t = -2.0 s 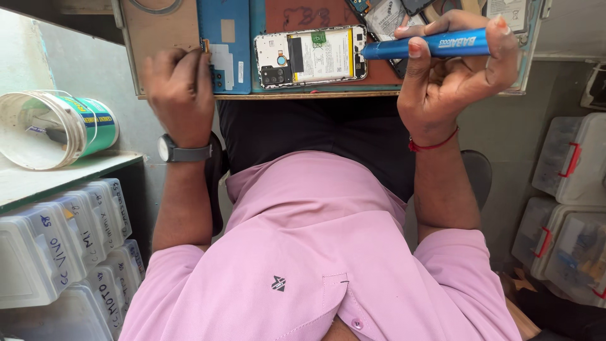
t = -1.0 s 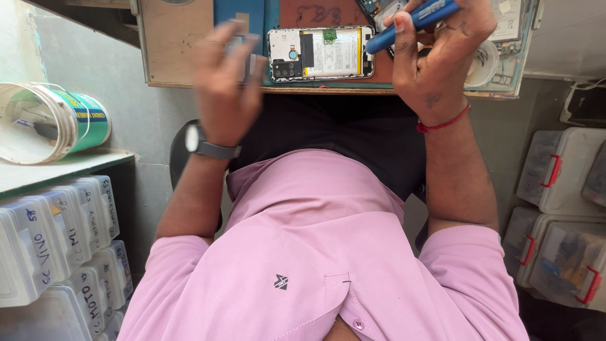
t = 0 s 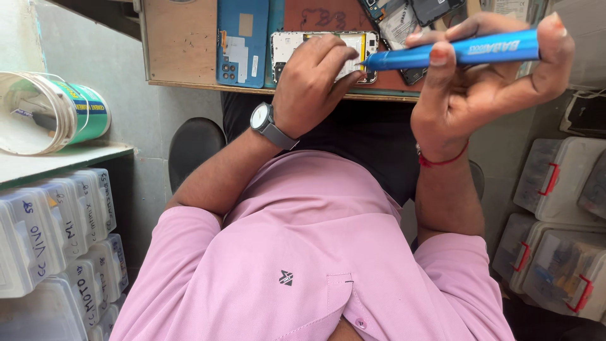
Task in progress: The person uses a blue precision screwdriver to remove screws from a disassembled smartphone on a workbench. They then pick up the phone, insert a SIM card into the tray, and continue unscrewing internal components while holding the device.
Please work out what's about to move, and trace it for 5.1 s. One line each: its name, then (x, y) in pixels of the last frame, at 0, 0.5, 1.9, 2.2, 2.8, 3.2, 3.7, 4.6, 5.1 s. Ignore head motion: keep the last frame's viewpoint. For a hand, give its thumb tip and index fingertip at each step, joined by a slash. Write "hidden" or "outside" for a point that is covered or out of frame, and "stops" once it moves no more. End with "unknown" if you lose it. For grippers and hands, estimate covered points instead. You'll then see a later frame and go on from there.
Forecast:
blue precision screwdriver: (450, 53) (447, 57) (436, 63) (433, 65) (431, 65) (428, 40) (436, 44) (454, 54) (446, 44)
left hand: (356, 74)/(350, 60) (240, 40)/(233, 37) (204, 44)/(201, 36) (205, 44)/(201, 37) (260, 53)/(251, 32) (363, 100)/(367, 72) (367, 99)/(371, 74) (362, 65)/(351, 62) (204, 45)/(201, 34)
right hand: (439, 45)/(543, 38) (435, 52)/(509, 42) (430, 57)/(502, 54) (427, 60)/(498, 58) (425, 59)/(493, 57) (417, 34)/(479, 12) (423, 33)/(490, 13) (451, 42)/(557, 36) (438, 36)/(515, 25)

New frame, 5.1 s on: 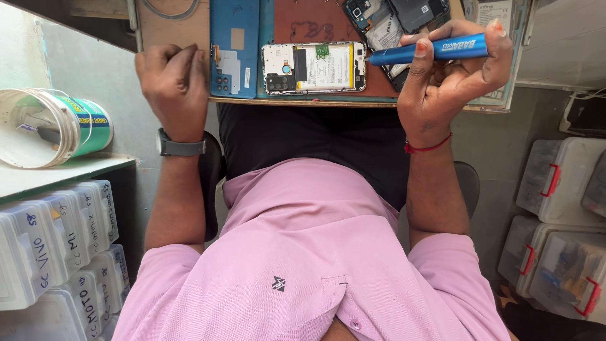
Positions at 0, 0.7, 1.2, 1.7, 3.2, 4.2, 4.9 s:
blue precision screwdriver: (429, 50) (407, 36) (409, 30) (404, 27) (391, 18) (391, 6) (400, 36)
left hand: (198, 54)/(195, 44) (191, 57)/(192, 50) (194, 60)/(194, 46) (348, 114)/(357, 77) (187, 65)/(185, 55) (335, 101)/(334, 53) (329, 61)/(321, 51)
right hand: (422, 43)/(492, 31) (396, 30)/(449, 5) (398, 23)/outside (394, 18)/outside (382, 11)/outside outside (394, 30)/outside

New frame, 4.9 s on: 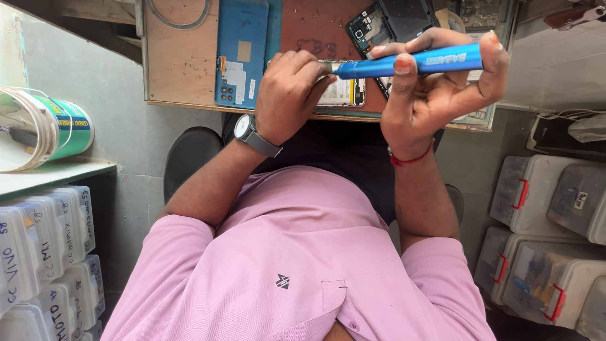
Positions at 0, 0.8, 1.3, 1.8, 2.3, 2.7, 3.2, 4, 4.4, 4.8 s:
blue precision screwdriver: (409, 64) (341, 58) (331, 59) (328, 58) (304, 45) (314, 40) (312, 42) (439, 107) (369, 102) (303, 79)
left hand: (334, 80)/(326, 70) (250, 61)/(243, 57) (203, 69)/(197, 63) (243, 83)/(234, 66) (282, 68)/(278, 71) (289, 77)/(286, 69) (291, 76)/(285, 70) (243, 67)/(251, 36) (248, 76)/(257, 52) (262, 89)/(260, 75)
right hand: (402, 58)/(492, 39) (339, 49)/(398, 33) (332, 51)/(382, 36) (328, 52)/(380, 35) (297, 43)/(326, 13) (307, 35)/(337, 6) (303, 40)/(336, 6) (450, 97)/(519, 114) (371, 101)/(437, 91) (299, 78)/(337, 57)

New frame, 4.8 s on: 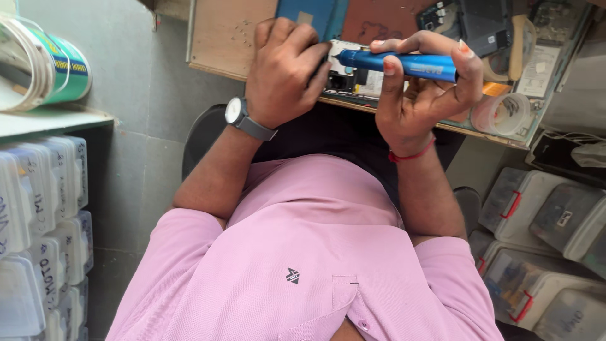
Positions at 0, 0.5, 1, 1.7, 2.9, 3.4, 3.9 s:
blue precision screwdriver: (396, 63) (353, 33) (356, 33) (395, 37) (553, 151) (518, 127) (454, 124)
smartphone with back cover removed: (365, 81) (365, 81) (365, 81) (365, 81) (402, 83) (406, 91) (427, 95)
left hand: (323, 64)/(324, 47) (323, 64)/(322, 45) (323, 65)/(323, 44) (323, 54)/(315, 48) (364, 105)/(392, 37) (383, 111)/(400, 63) (422, 120)/(446, 55)
right hand: (385, 61)/(454, 45) (327, 26)/outside (331, 27)/outside (379, 32)/(459, 4) (574, 150)/outside (538, 127)/(578, 154) (459, 148)/(477, 149)

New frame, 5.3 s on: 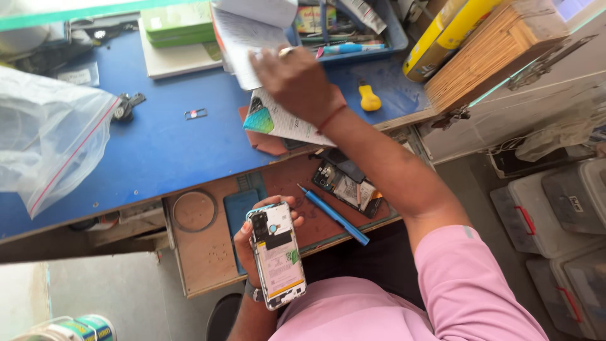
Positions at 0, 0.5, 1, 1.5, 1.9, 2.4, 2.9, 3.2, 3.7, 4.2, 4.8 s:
smartphone with back cover removed: (277, 256) (271, 242) (284, 231) (289, 238) (295, 259) (293, 277) (351, 304) outside outside (326, 328) (338, 320)
thin green pry tool: hidden hidden hidden hidden hidden hidden (411, 205) (436, 264) (394, 238) (329, 212) (332, 208)
lined paper notepad: (254, 40) (253, 60) stops
left hand: (246, 223)/(276, 199) (243, 220)/(277, 200) (259, 214)/(289, 197) (266, 217)/(293, 200) (270, 224)/(297, 206) (266, 229)/(293, 211) (312, 258)/(338, 235) (333, 301)/(360, 287) (330, 323)/(366, 299) (284, 277)/(317, 246) (322, 272)/(314, 237)
right hand: (271, 70)/(254, 52) (331, 28)/(325, 24) (338, 47)/(334, 39) (333, 45)/(327, 38) (330, 53)/(328, 45) (345, 57)/(342, 32) (415, 215)/(408, 203) (423, 276)/(426, 264) (377, 264)/(382, 238) (344, 228)/(339, 219) (338, 284)/(338, 257)

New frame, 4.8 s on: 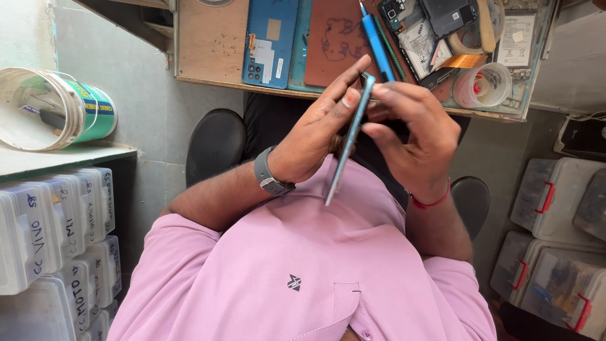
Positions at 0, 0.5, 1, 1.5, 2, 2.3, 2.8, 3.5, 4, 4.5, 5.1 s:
smartphone with back cover removed: (349, 138) (432, 108) (563, 60) outside (583, 75) (561, 98) (549, 101) (545, 99) (553, 98) (497, 44) (354, 11)
SIM ejector pin on a white string: hidden hidden hidden outside (502, 215) (551, 208) (566, 170) (563, 168) (557, 169) outside hidden
left hand: (351, 100)/(361, 60) (412, 108)/(429, 48) (550, 66)/(544, 0) outside (594, 102)/(586, 13) (570, 132)/(563, 30) (556, 137)/(551, 35) (556, 135)/(549, 30) (552, 141)/(561, 20) (501, 92)/outside (377, 53)/outside
right hand: (365, 119)/(384, 82) (434, 131)/(447, 115) (577, 134)/(579, 94) outside (512, 212)/(505, 213) (554, 207)/(569, 203) (577, 168)/(591, 167) (573, 167)/(590, 167) (561, 165)/(575, 166) outside (398, 73)/(401, 36)

